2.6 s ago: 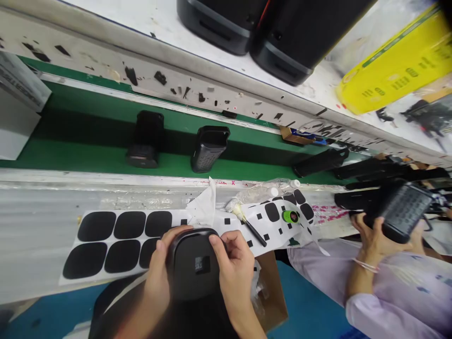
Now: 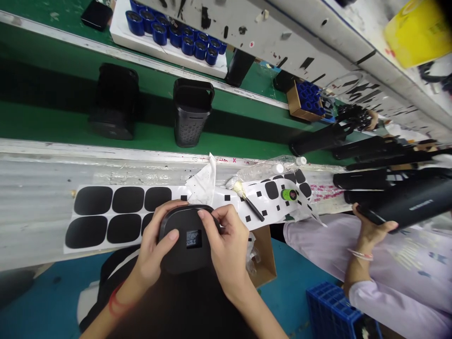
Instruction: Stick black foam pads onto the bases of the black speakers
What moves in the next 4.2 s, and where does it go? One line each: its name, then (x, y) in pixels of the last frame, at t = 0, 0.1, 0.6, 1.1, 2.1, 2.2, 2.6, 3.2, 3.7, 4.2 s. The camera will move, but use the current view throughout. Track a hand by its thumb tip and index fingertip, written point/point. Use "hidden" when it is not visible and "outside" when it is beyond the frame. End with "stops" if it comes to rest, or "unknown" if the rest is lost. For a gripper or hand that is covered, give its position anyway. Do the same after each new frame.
black speaker: (187, 237) (187, 237) (187, 238) (183, 236) (180, 233) (183, 235) (184, 235) (190, 243) (210, 237) (212, 219)
black foam pad with cutout: (189, 240) (188, 240) (188, 241) (184, 238) (180, 235) (183, 237) (185, 237) (190, 245) (216, 273) hidden
left hand: (177, 223)/(183, 205) (179, 223)/(183, 205) (176, 224)/(181, 206) (173, 222)/(177, 204) (173, 201)/(177, 196) (179, 203)/(179, 197) (179, 203)/(179, 197) (189, 214)/(188, 210) (211, 275)/(225, 265) (213, 216)/(195, 189)
right hand: (204, 211)/(211, 226) (204, 211)/(211, 226) (202, 236)/(205, 222) (207, 238)/(221, 202) (196, 232)/(192, 196) (203, 206)/(193, 204) (205, 224)/(195, 198) (202, 210)/(191, 205) (225, 228)/(208, 231) (219, 257)/(221, 196)

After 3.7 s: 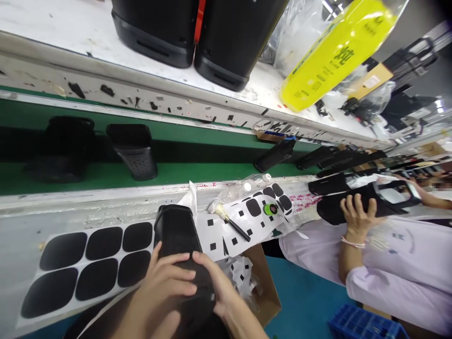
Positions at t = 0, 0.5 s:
black speaker: (180, 264) (183, 246)
left hand: (174, 300)/(191, 288) (179, 241)/(170, 219)
right hand: (194, 253)/(183, 260) (184, 280)/(196, 222)

